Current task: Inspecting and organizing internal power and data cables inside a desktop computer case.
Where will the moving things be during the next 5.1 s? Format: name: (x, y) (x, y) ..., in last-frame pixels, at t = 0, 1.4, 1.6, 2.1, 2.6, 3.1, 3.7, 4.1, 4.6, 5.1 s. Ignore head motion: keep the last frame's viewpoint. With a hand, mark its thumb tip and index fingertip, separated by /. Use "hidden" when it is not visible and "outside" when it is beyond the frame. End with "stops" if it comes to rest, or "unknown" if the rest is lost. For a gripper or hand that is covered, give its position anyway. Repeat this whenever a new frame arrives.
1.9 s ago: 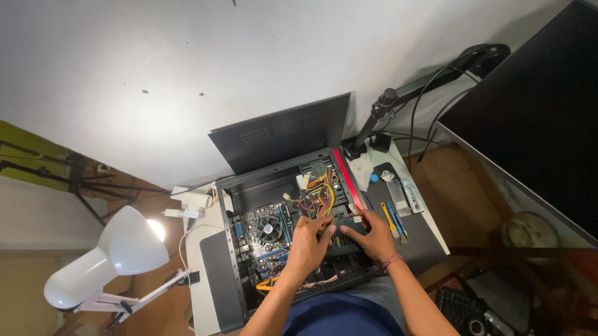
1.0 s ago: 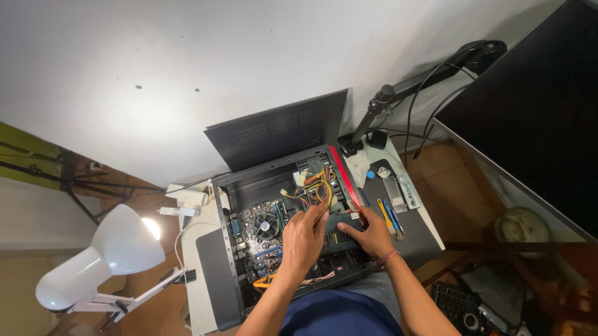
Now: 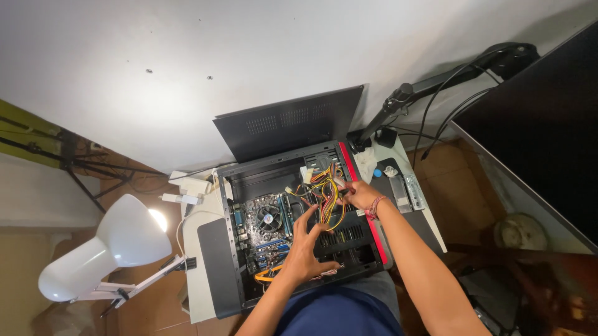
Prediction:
black power supply unit: (342, 232) (342, 243) (340, 244) (335, 245) (341, 235) (350, 224) (339, 225) stops
bundle of multicolored power cables: (326, 195) (327, 204) (324, 204) (321, 204) (328, 201) (336, 188) (324, 191) (320, 193) (324, 186) (325, 190)
small red-handled brush: (345, 187) (341, 192) (338, 192) (336, 185) (401, 177) (441, 190) (410, 187) (405, 189) (388, 185) (387, 189)
left hand: (338, 266)/(329, 231) (331, 269)/(324, 244) (329, 268)/(321, 244) (325, 269)/(314, 248) (337, 261)/(319, 236) (347, 248)/(330, 221) (335, 248)/(315, 226) (325, 249)/(310, 226) (336, 239)/(319, 222) (317, 215)/(321, 214)
right hand: (343, 200)/(337, 191) (338, 208)/(330, 200) (331, 207)/(322, 196) (332, 197)/(322, 184) (390, 181)/(386, 178) (407, 175)/(403, 167) (378, 187)/(382, 179) (377, 190)/(379, 183) (365, 189)/(365, 184) (373, 201)/(372, 195)

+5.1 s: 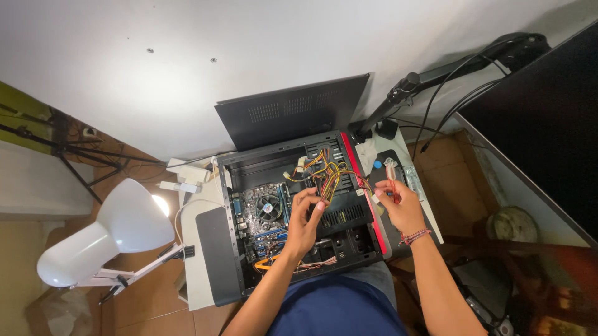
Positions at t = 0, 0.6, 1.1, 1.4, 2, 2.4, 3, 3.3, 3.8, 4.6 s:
small red-handled brush: (392, 181) (338, 209) (336, 198) (337, 195) (347, 180) (342, 184) (345, 180) (346, 175) (352, 183) (374, 172)
right hand: (378, 193)/(377, 186) (344, 214)/(343, 207) (342, 204)/(343, 195) (343, 200)/(344, 191) (349, 188)/(352, 182) (347, 187)/(350, 183) (348, 183)/(351, 178) (348, 178)/(351, 175) (339, 186)/(347, 179) (357, 173)/(352, 161)

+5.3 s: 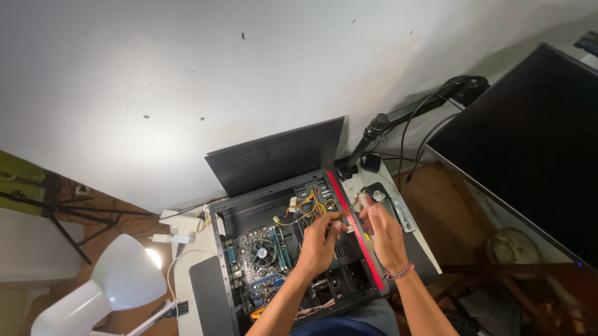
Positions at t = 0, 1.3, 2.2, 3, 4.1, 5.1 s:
small red-handled brush: (365, 202) (357, 208) (350, 209) (373, 207) hidden hidden
right hand: (371, 211)/(362, 218) (358, 210)/(344, 223) (355, 206)/(353, 224) (366, 217)/(360, 209) (365, 226)/(356, 230) (349, 222)/(350, 222)

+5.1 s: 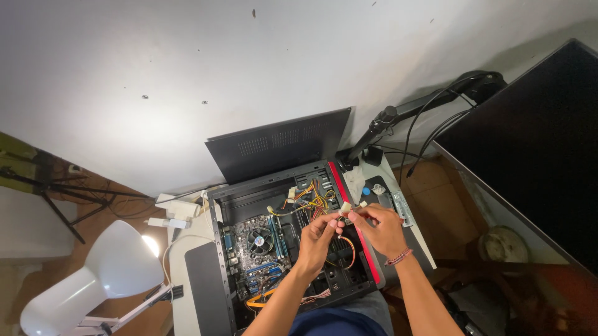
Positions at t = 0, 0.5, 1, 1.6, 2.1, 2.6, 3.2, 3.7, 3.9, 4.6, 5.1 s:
small red-handled brush: hidden hidden hidden hidden hidden hidden hidden (382, 203) (396, 205) (410, 227) (410, 227)
left hand: (335, 221)/(342, 216) (333, 221)/(338, 216) (343, 226)/(344, 222) (344, 224)/(345, 223) (347, 224)/(347, 222) (348, 224)/(347, 222) (350, 227)/(349, 223) (346, 229)/(349, 238) (352, 235)/(354, 236) (357, 238)/(354, 217) (358, 239)/(350, 213)
right hand: (351, 215)/(351, 215) (371, 201)/(367, 207) (357, 216)/(350, 231) (363, 214)/(362, 230) (361, 218)/(362, 234) (364, 218)/(365, 235) (362, 216)/(361, 225) (373, 207)/(383, 214) (387, 201)/(394, 208) (359, 222)/(372, 231) (357, 223)/(370, 230)

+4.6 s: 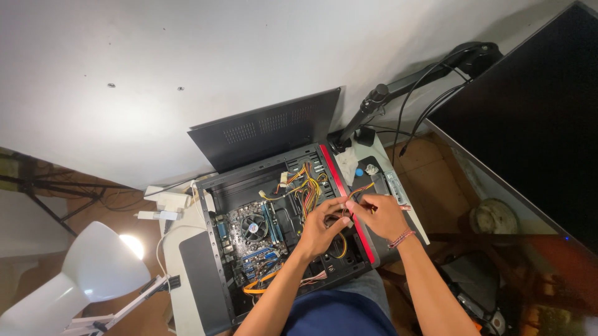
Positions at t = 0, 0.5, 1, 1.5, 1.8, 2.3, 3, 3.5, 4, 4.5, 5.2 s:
small red-handled brush: (402, 207) (401, 207) (403, 209) (402, 210) (401, 209) (368, 195) (373, 184) (355, 195) (348, 200) (350, 199) (358, 197)
left hand: (348, 221)/(345, 199) (349, 221)/(341, 196) (349, 223)/(339, 194) (348, 224)/(340, 193) (348, 224)/(342, 196) (348, 224)/(343, 197) (348, 224)/(344, 197) (362, 236)/(351, 203) (328, 219)/(324, 208) (297, 217)/(284, 205) (292, 215)/(284, 200)
right hand: (350, 204)/(363, 213) (348, 206)/(361, 212) (350, 200)/(362, 210) (352, 194)/(362, 205) (351, 197)/(359, 202) (352, 193)/(355, 199) (361, 186)/(361, 181) (348, 205)/(347, 207) (339, 206)/(348, 204) (342, 203)/(349, 204) (347, 206)/(343, 204)

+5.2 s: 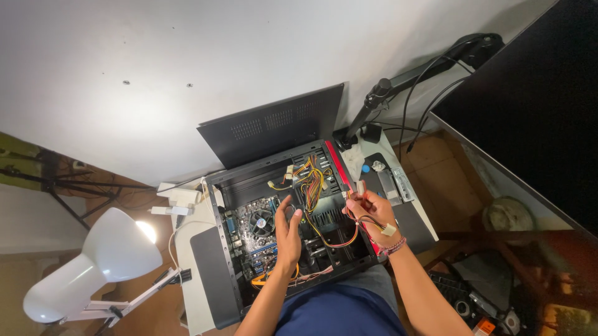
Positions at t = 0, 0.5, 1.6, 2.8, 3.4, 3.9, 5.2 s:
small red-handled brush: (362, 193) (350, 200) (404, 200) (402, 210) (404, 211) (363, 203) (364, 209)
left hand: (297, 211)/(289, 197) (342, 206)/(329, 198) (341, 206)/(340, 201) (330, 196)/(329, 194) (327, 193)/(324, 194) (318, 194)/(316, 192) (351, 211)/(346, 206)
right hand: (351, 202)/(347, 200) (342, 212)/(342, 212) (348, 191)/(363, 206) (347, 210)/(355, 213) (349, 215)/(359, 221) (367, 196)/(360, 218) (354, 228)/(348, 217)

